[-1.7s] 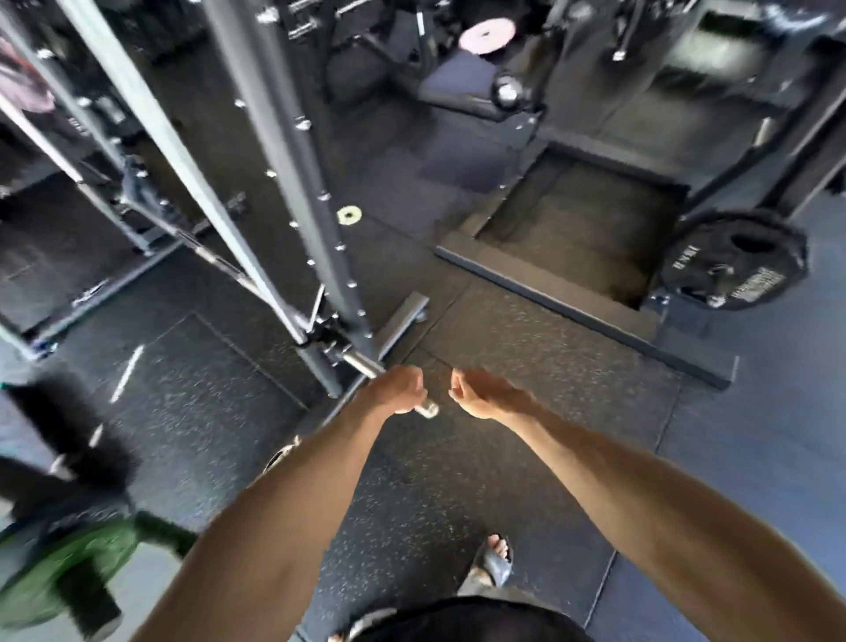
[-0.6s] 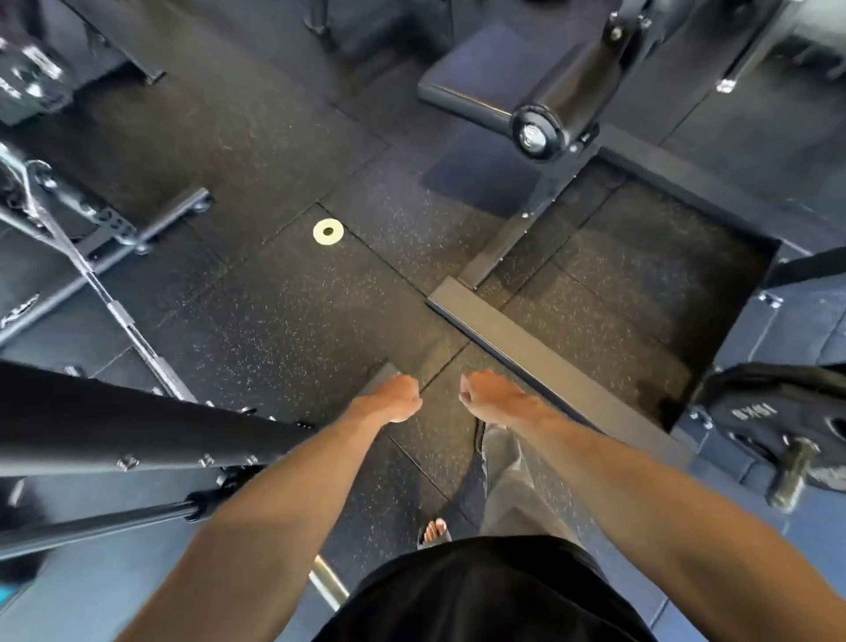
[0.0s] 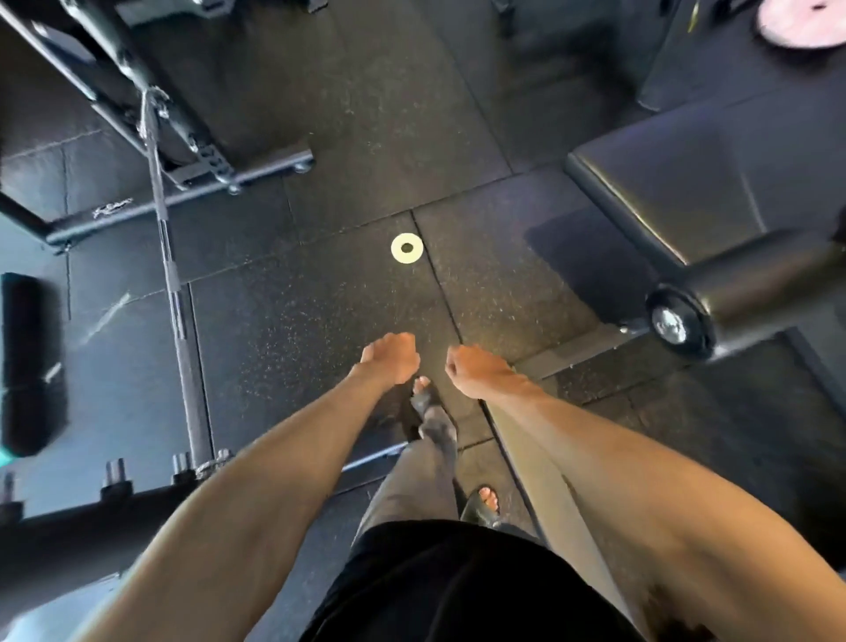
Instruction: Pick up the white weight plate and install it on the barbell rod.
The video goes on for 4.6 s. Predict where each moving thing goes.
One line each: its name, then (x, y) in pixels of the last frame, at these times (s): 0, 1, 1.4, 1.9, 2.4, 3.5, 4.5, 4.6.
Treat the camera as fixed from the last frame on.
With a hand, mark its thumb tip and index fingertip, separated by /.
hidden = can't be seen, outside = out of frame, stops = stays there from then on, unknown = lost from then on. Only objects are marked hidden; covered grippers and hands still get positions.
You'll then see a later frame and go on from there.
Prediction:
small cream Rogue weight plate: (407, 248) (407, 248) (407, 248) (407, 248) (404, 246) (308, 217) outside outside
left hand: (409, 352)/(407, 351) (384, 189)/(386, 199) (403, 236)/(404, 239) (405, 258)/(398, 256) (399, 263)/(396, 250) (289, 211)/(276, 225) outside outside
right hand: (451, 364)/(454, 370) (420, 180)/(425, 187) (424, 232)/(423, 233) (413, 256)/(411, 249) (405, 255)/(406, 250) (288, 200)/(289, 202) outside outside

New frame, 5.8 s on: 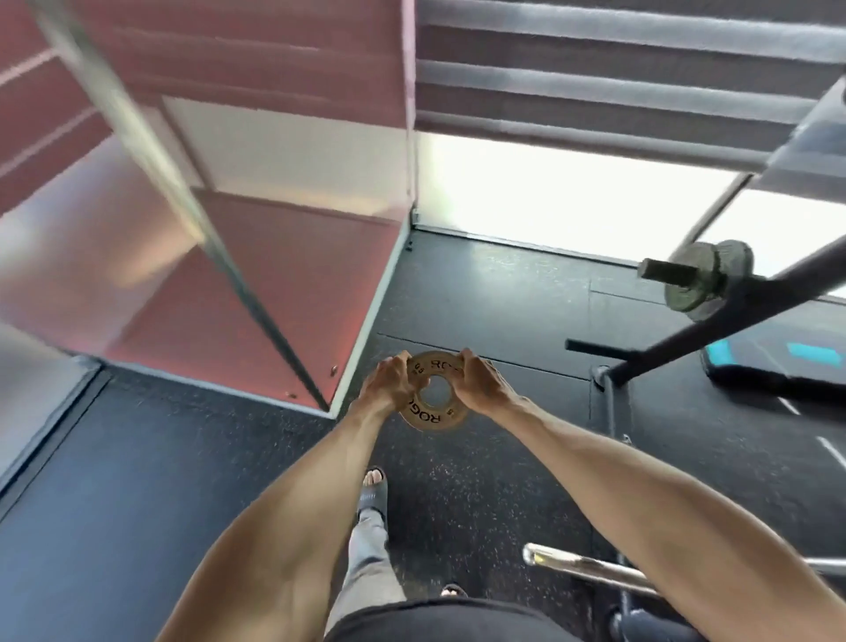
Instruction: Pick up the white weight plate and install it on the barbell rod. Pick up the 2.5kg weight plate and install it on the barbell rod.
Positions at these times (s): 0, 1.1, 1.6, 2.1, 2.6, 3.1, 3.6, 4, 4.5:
small cream Rogue weight plate: (435, 390) (629, 275) (650, 277) (692, 287) (695, 293) (710, 301) (724, 306) (733, 272) (725, 266)
small green weight plate: (693, 277) (693, 277) (693, 277) (693, 277) (719, 283) (724, 293) (736, 299) (751, 266) (735, 265)
small blue weight plate: (726, 273) (726, 273) (726, 273) (726, 273) (735, 277) (739, 288) (752, 294) (762, 255) (747, 261)
left hand: (430, 379)/(417, 369) (635, 236)/(638, 236) (659, 244)/(662, 244) (711, 243)/(711, 247) (705, 257)/(701, 250) (720, 264)/(701, 265) (730, 261)/(708, 261) (745, 214)/(731, 223) outside
right hand: (448, 370)/(455, 366) (656, 259)/(667, 266) (674, 255)/(663, 267) (712, 281)/(709, 284) (719, 273)/(700, 285) (729, 274)/(697, 280) (734, 275)/(718, 296) (731, 236)/(711, 242) outside/(832, 5)

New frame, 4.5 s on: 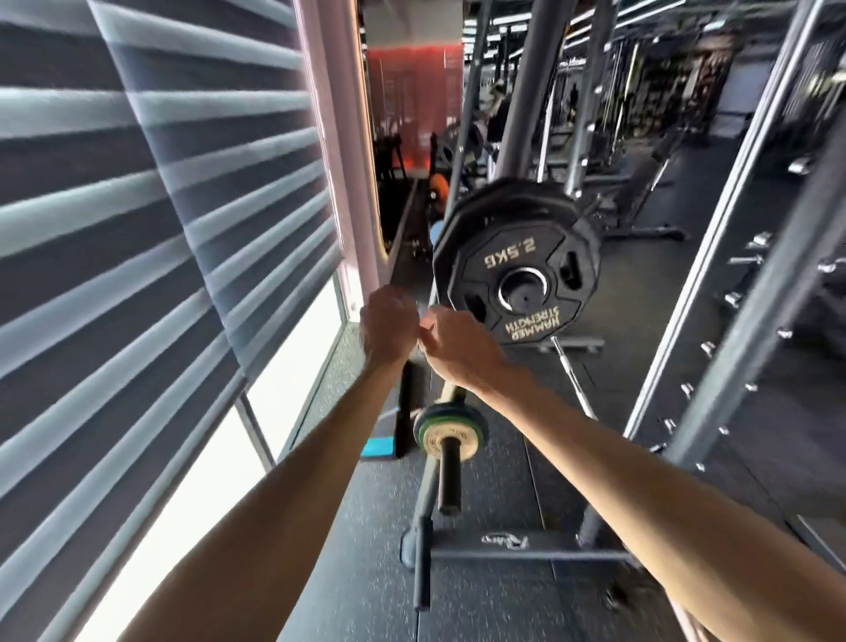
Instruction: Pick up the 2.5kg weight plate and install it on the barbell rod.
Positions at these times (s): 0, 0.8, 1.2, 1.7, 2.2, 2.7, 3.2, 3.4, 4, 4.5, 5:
black 2.5kg Hammer Strength plate: (522, 287) (522, 290) (523, 289) (523, 287) (519, 278) (520, 277) (515, 271) (515, 271) hidden hidden hidden
left hand: (403, 292)/(410, 297) (498, 239)/(462, 204) (512, 239)/(464, 205) (513, 232)/(467, 209) (502, 231)/(456, 208) (504, 230)/(460, 210) (386, 234)/(379, 232) (318, 281)/(314, 282) (265, 378)/(261, 383) (295, 326)/(292, 332) (324, 284)/(323, 289)
right hand: (407, 316)/(427, 325) (579, 238)/(590, 231) (585, 259)/(598, 233) (589, 258)/(603, 233) (591, 253)/(602, 223) (584, 248)/(597, 222) (443, 198)/(441, 201) (351, 251)/(357, 257) (295, 377)/(299, 381) (318, 332)/(320, 337) (340, 291)/(343, 296)

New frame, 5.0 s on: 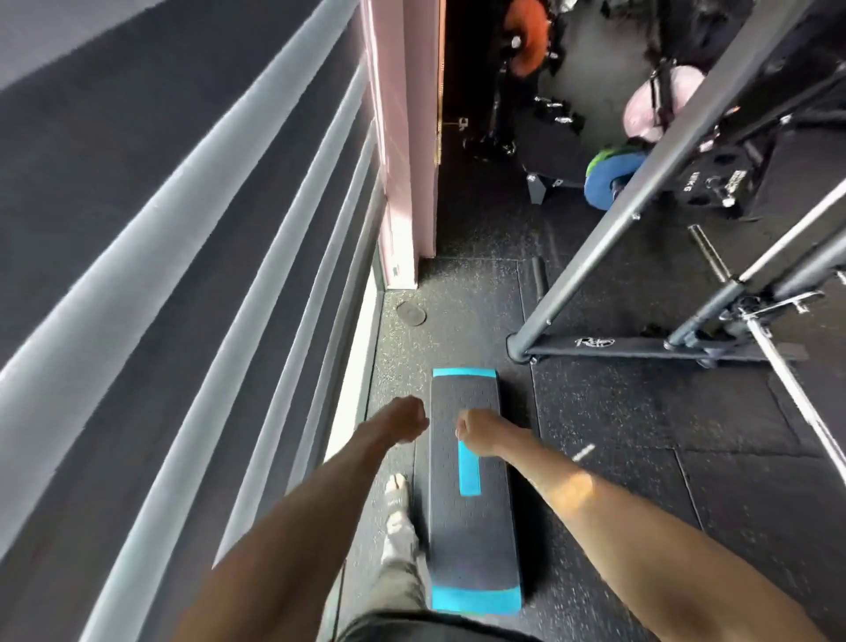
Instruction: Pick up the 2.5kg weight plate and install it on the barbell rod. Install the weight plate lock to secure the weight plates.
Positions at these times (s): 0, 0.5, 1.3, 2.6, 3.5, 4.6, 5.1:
small cream Rogue weight plate: hidden hidden (608, 141) (618, 143) (620, 160) (630, 141) (634, 121)
small green weight plate: (601, 159) (601, 159) (601, 159) (601, 159) (623, 164) (634, 140) (646, 81)
small blue weight plate: (617, 181) (617, 181) (617, 181) (617, 181) (625, 170) (640, 131) (657, 51)
left hand: (424, 410)/(418, 413) (440, 232)/(437, 238) (532, 126)/(528, 134) (630, 137)/(627, 162) (633, 154)/(624, 171) (639, 137)/(636, 147) outside/(653, 4)
right hand: (464, 423)/(468, 430) (464, 241)/(462, 247) (544, 135)/(543, 144) (581, 154)/(575, 157) (616, 153)/(603, 171) (620, 137)/(606, 148) (642, 3)/(636, 18)

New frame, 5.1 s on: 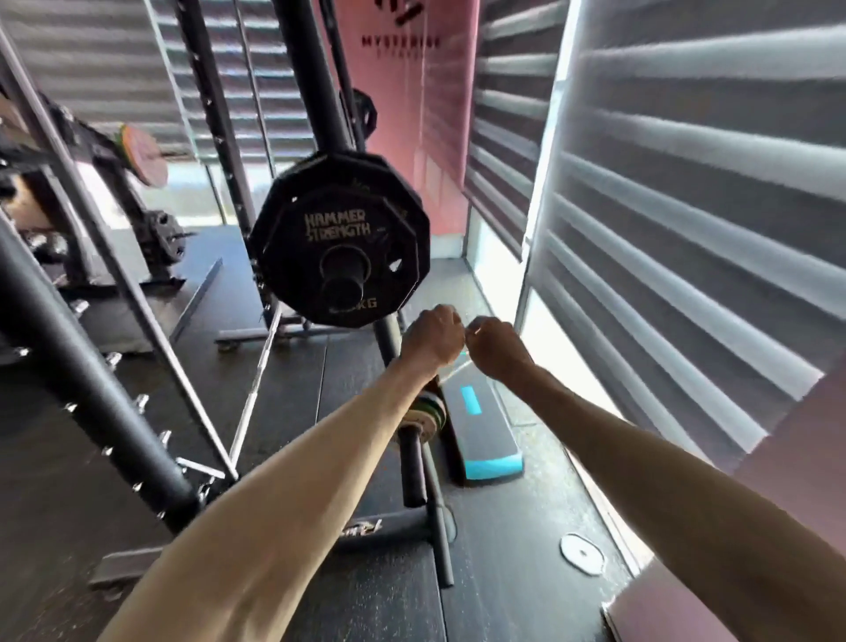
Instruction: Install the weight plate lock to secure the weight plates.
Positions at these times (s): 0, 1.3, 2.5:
left hand: (458, 323)/(455, 324) (341, 215)/(281, 169) (338, 203)/(292, 162)
right hand: (469, 331)/(468, 341) (383, 216)/(407, 182) (385, 202)/(405, 169)

